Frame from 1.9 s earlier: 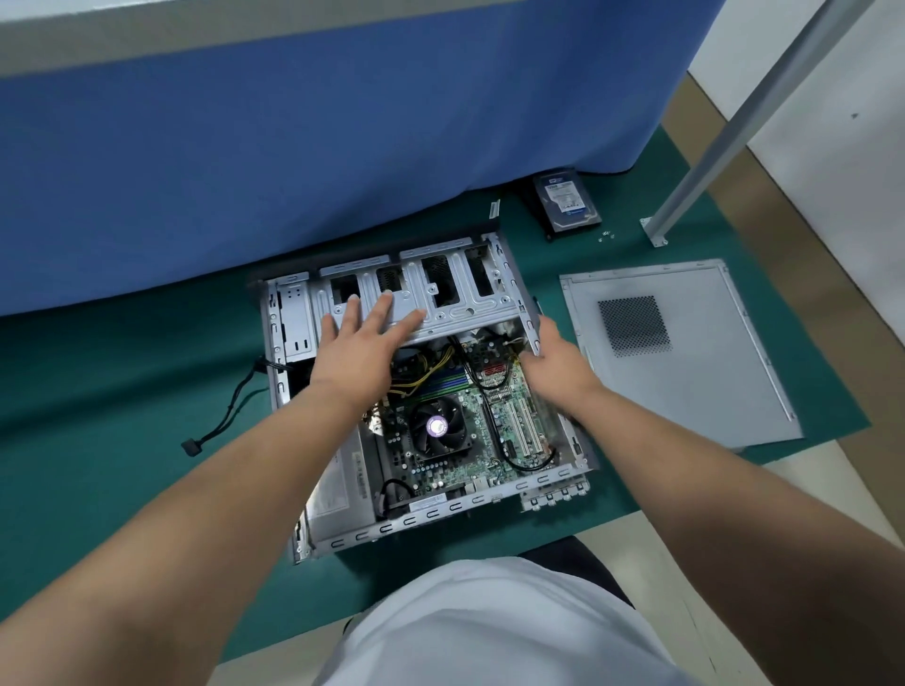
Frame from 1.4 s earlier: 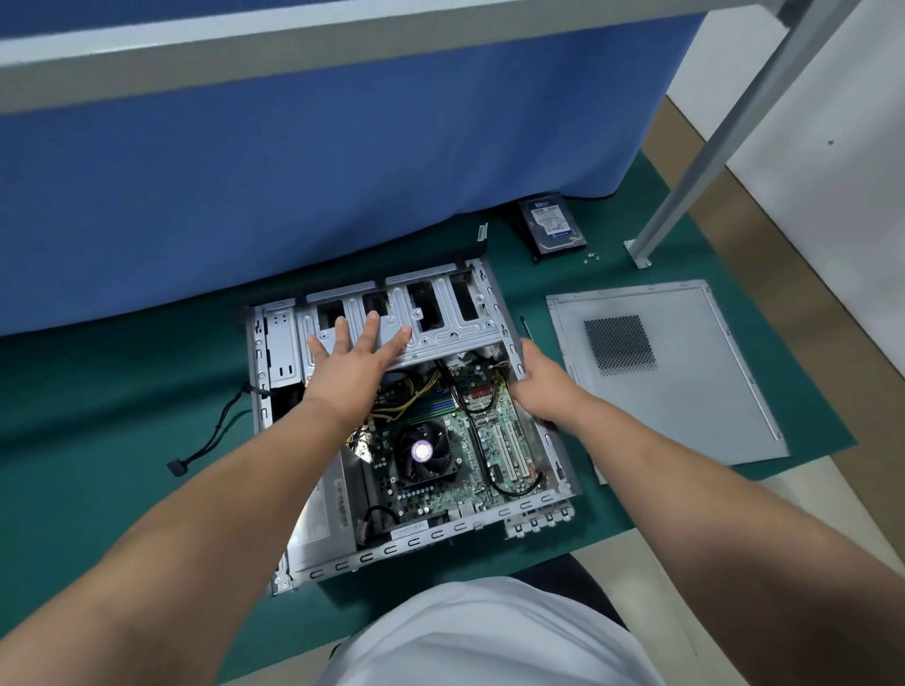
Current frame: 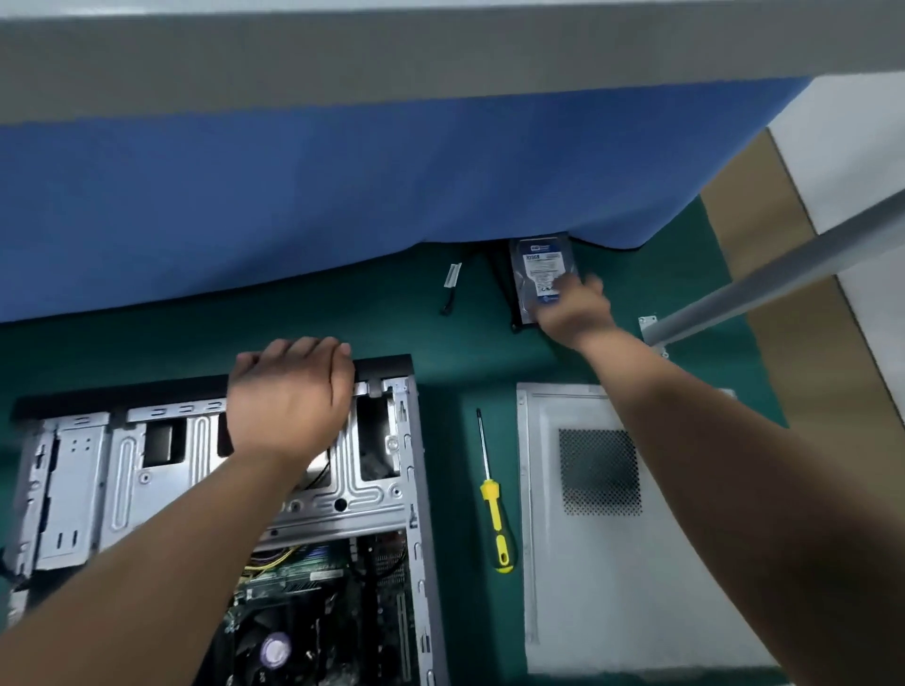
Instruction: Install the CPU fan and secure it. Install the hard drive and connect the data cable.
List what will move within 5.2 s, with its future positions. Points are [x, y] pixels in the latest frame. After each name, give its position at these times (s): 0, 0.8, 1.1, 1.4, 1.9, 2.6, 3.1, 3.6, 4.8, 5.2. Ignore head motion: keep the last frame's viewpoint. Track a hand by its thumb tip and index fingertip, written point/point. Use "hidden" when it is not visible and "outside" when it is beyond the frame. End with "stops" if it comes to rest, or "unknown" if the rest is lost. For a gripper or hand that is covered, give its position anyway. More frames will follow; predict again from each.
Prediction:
3.5-inch hard drive: [544, 276] [549, 321] [456, 446] [350, 551] outside outside [338, 622] [343, 598] [340, 482] [347, 473]
left hand: [331, 348]/[320, 375] [340, 353]/[328, 374] [359, 406]/[356, 356] [315, 525]/[331, 490] [223, 653]/[235, 644] [309, 620]/[315, 614] [321, 569]/[326, 562] [324, 555]/[335, 544] [321, 556]/[329, 503] [315, 539]/[336, 481]
right hand: [525, 299]/[555, 290] [518, 347]/[555, 339] [437, 446]/[474, 442] [368, 590]/[329, 552] outside/[271, 670] outside/[347, 661] [374, 673]/[376, 601] [381, 643]/[382, 575] [364, 544]/[376, 483] [362, 547]/[376, 484]

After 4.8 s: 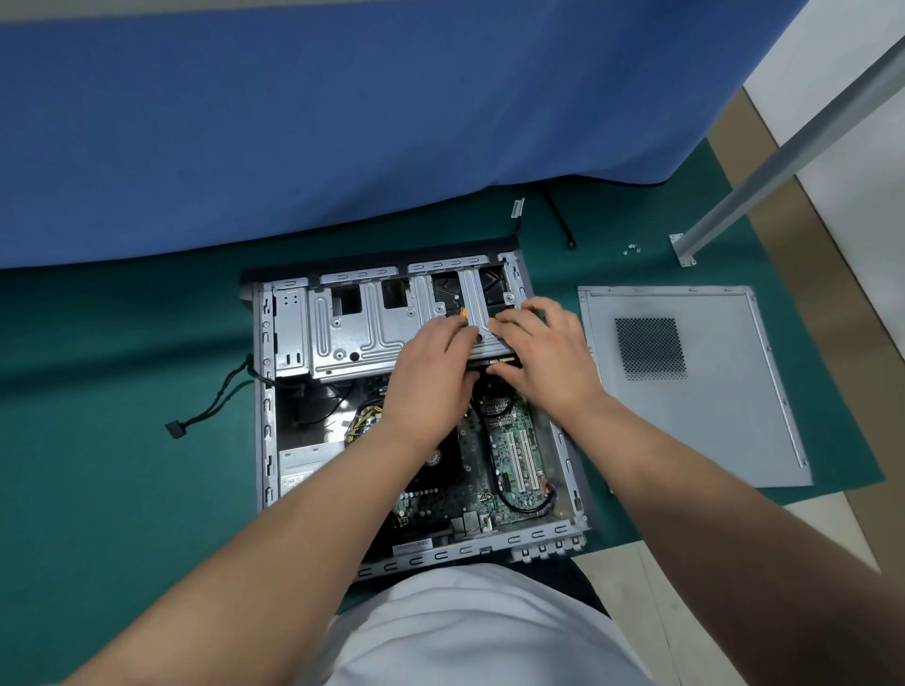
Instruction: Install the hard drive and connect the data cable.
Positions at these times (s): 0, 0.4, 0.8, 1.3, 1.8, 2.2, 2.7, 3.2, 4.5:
yellow and green screwdriver: [568, 363] [568, 363] [568, 363] [568, 363] [568, 363] [568, 363] [568, 363] [568, 363] [578, 312]
small silver screw: hidden hidden hidden hidden hidden [628, 256] [568, 277] [549, 328] [483, 306]
left hand: [467, 372]/[470, 334] [454, 372]/[468, 327] [470, 366]/[472, 327] [536, 248]/[524, 239] [521, 254]/[512, 257] [528, 253]/[516, 253] [570, 275]/[576, 262] [548, 331]/[548, 326] [474, 308]/[476, 304]
right hand: [493, 371]/[499, 325] [492, 372]/[498, 327] [492, 368]/[494, 319] [637, 287]/[633, 275] [632, 253]/[627, 253] [627, 263]/[614, 262] [566, 289]/[567, 280] [545, 333]/[548, 312] [579, 348]/[580, 337]

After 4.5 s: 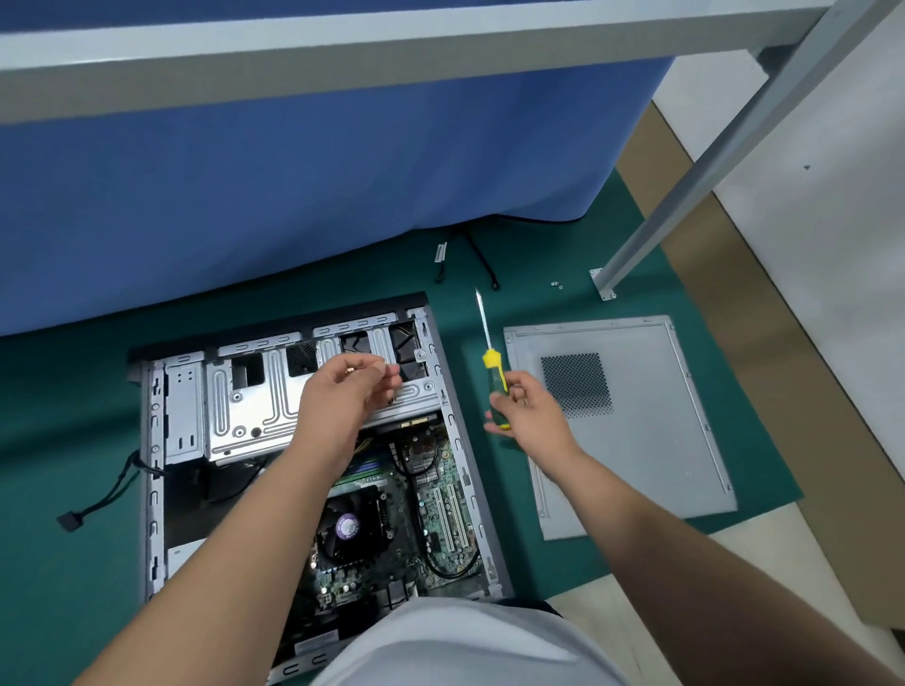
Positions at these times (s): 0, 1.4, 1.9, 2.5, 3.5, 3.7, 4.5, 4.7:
yellow and green screwdriver: [492, 361] [436, 373] [439, 370] [434, 373] [379, 317] [370, 316] [330, 329] [330, 324]
small silver screw: [387, 368] [332, 391] [342, 387] [341, 386] [329, 373] [324, 376] [314, 383] [319, 382]
left hand: [378, 372]/[381, 367] [336, 395]/[345, 379] [344, 395]/[348, 385] [352, 403]/[346, 385] [296, 403]/[293, 370] [295, 404]/[294, 371] [298, 403]/[295, 370] [303, 402]/[298, 370]
right hand: [495, 398]/[494, 387] [489, 367]/[489, 358] [491, 367]/[489, 362] [482, 372]/[482, 365] [391, 292]/[389, 252] [379, 290]/[372, 249] [297, 317]/[309, 282] [282, 296]/[329, 274]

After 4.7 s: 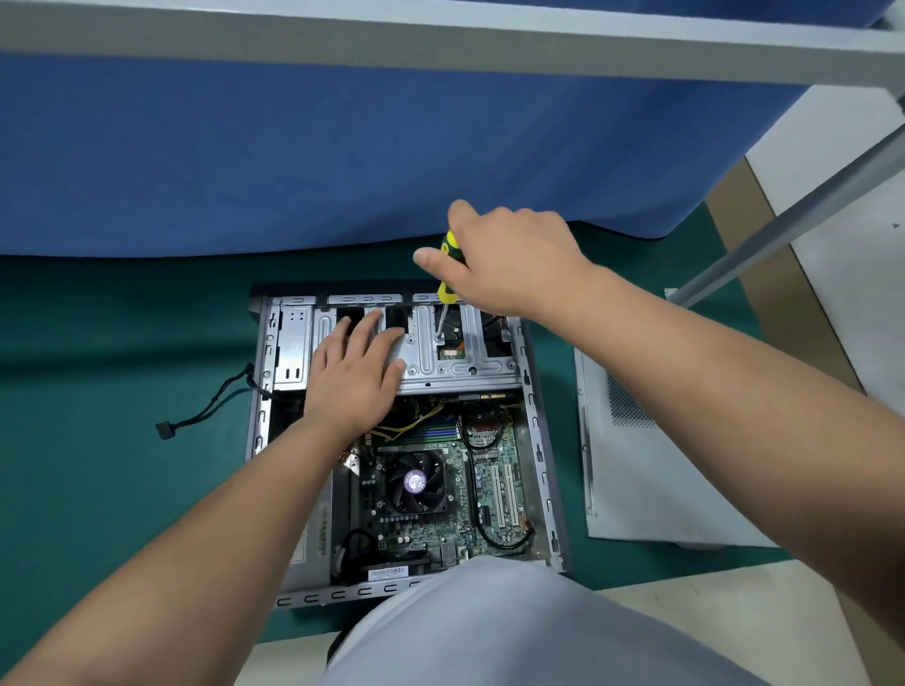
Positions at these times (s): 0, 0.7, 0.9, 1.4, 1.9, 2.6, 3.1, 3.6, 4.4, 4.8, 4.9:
yellow and green screwdriver: [448, 289] [443, 298] [451, 298] [452, 297] [449, 301] [447, 300] [450, 301] [465, 294] [645, 363] [656, 299] [652, 297]
left hand: [397, 360]/[394, 331] [445, 321]/[447, 321] [458, 312]/[445, 309] [457, 314]/[446, 312] [458, 318]/[445, 317] [453, 318]/[451, 322] [455, 316]/[442, 322] [462, 319]/[457, 328] [541, 306]/[534, 282] [532, 312]/[525, 286] [530, 313]/[525, 287]
right hand: [427, 252]/[465, 241] [437, 268]/[445, 255] [410, 257]/[484, 260] [414, 266]/[479, 260] [410, 267]/[482, 264] [442, 285]/[447, 274] [455, 285]/[432, 271] [484, 270]/[469, 258] [630, 367]/[627, 375] [638, 302]/[645, 315] [633, 299]/[639, 310]

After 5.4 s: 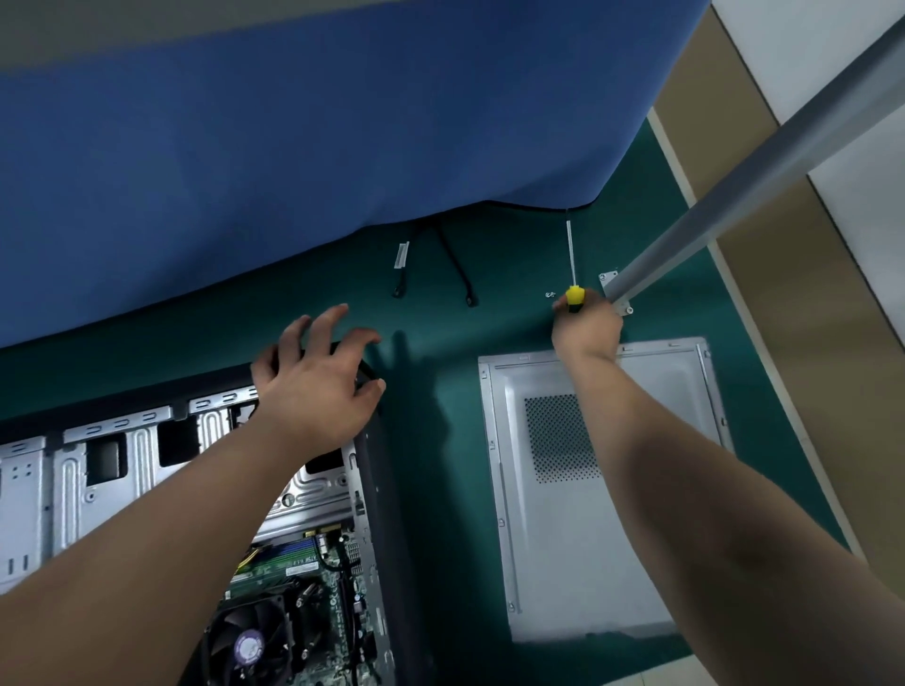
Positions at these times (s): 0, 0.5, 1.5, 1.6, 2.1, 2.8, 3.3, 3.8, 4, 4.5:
yellow and green screwdriver: [575, 296] [477, 411] [289, 572] [288, 567] [300, 610] [307, 538] [305, 545] [299, 560] [293, 568] [361, 525]
small silver screw: [557, 303] [422, 424] [238, 592] [236, 584] [207, 518] [173, 531] [173, 537] [190, 544] [204, 533] [223, 537]
left hand: [377, 375]/[373, 333] [362, 421]/[371, 405] [242, 580]/[239, 588] [231, 565]/[221, 577] [226, 528]/[233, 521] [188, 534]/[183, 530] [186, 537]/[183, 534] [198, 550]/[207, 546] [203, 546]/[227, 528] [227, 540]/[257, 526]
right hand: [567, 303]/[567, 311] [427, 434]/[426, 421] [239, 594]/[243, 586] [238, 587]/[246, 580] [303, 642]/[311, 572] [358, 555]/[382, 511] [358, 562]/[376, 518] [352, 570]/[379, 513] [344, 575]/[377, 522] [407, 540]/[455, 495]

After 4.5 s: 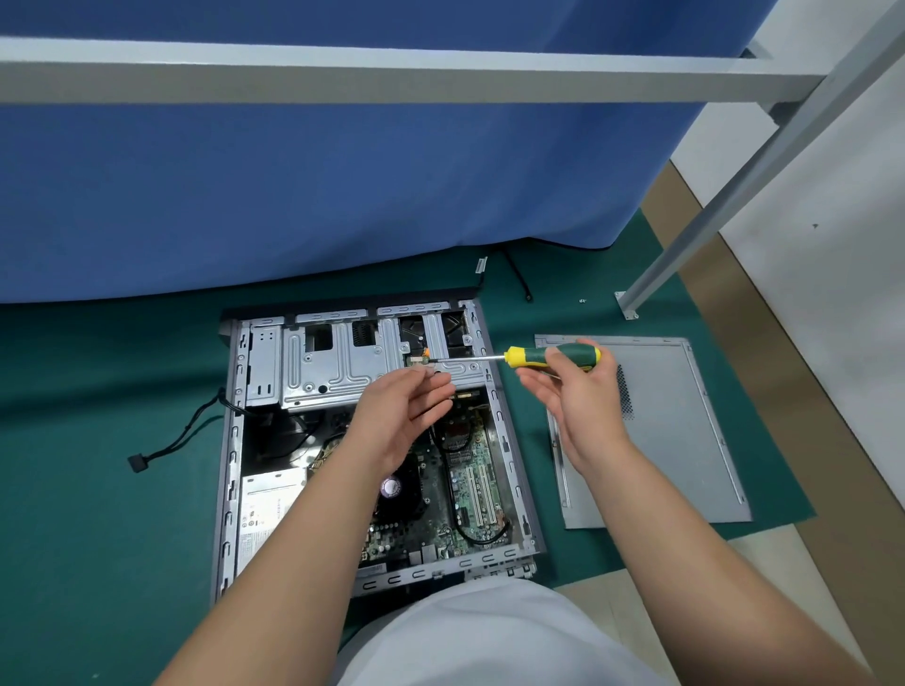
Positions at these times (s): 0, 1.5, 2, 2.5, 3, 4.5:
yellow and green screwdriver: [515, 356] [498, 289] [481, 293] stops
small silver screw: [430, 361] [466, 333] [464, 333] [467, 335] [471, 334] hidden
left hand: [422, 372]/[433, 374] [463, 397]/[463, 352] [463, 397]/[462, 353] [466, 397]/[465, 354] [465, 330]/[468, 313] [496, 318]/[486, 314]
right hand: [551, 350]/[570, 341] [508, 270]/[527, 231] [482, 279]/[491, 231] [480, 243]/[490, 241] [473, 242]/[504, 260] [464, 247]/[511, 263]

